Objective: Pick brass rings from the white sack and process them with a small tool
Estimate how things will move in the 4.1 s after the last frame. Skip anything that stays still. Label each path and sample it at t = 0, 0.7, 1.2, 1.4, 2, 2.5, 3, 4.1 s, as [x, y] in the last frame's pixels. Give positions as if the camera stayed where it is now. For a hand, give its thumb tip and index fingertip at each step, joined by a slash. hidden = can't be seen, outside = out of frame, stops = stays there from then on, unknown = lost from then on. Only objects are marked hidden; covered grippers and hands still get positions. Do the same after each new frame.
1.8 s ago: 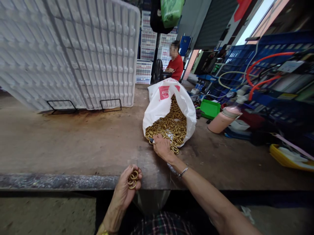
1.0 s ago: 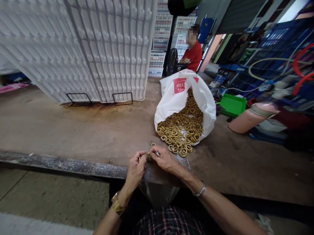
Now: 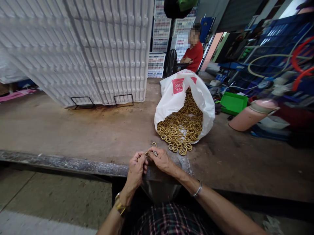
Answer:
small metal hand tool: [155, 153] [155, 152] [149, 158] [151, 150] [154, 152] [155, 152] [155, 150] [149, 159]
handful of brass rings: [146, 158] [147, 159] [146, 163] [145, 161] [145, 165] [147, 161] [148, 160] [144, 166]
right hand: [149, 152]/[148, 157] [152, 152]/[149, 154] [153, 159]/[149, 157] [155, 153]/[152, 151] [148, 156]/[148, 159] [149, 152]/[148, 154] [148, 151]/[151, 158] [152, 160]/[148, 160]

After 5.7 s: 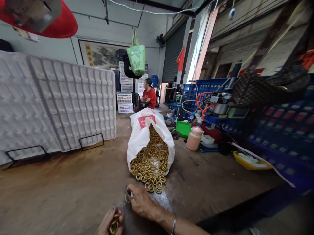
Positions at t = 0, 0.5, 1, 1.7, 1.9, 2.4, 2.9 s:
small metal hand tool: [130, 193] [126, 198] [131, 193] [130, 198] [130, 194] [129, 200] [129, 199]
handful of brass rings: hidden hidden [120, 210] [123, 214] [121, 213] [120, 217] [120, 218]
right hand: [131, 197]/[127, 194] [124, 200]/[120, 201] [127, 196]/[126, 201] [126, 199]/[123, 204] [124, 199]/[124, 207] [123, 201]/[123, 208] [128, 201]/[125, 202]

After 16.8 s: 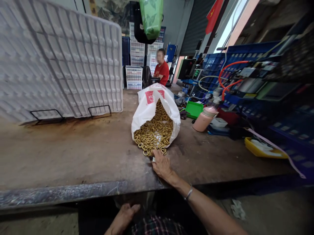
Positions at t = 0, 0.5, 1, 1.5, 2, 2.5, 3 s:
small metal hand tool: [153, 159] [147, 156] [145, 158] [143, 160] [140, 161] [136, 170] [136, 170]
brass ring: hidden [140, 159] [137, 161] [136, 164] [133, 166] [133, 168] [133, 169]
left hand: [141, 202]/[142, 206] [138, 174]/[140, 171] [138, 164]/[140, 166] [137, 165]/[137, 168] [133, 167]/[134, 171] [132, 168]/[133, 172] [134, 168]/[134, 174]
right hand: [155, 160]/[152, 154] [142, 156]/[140, 157] unknown

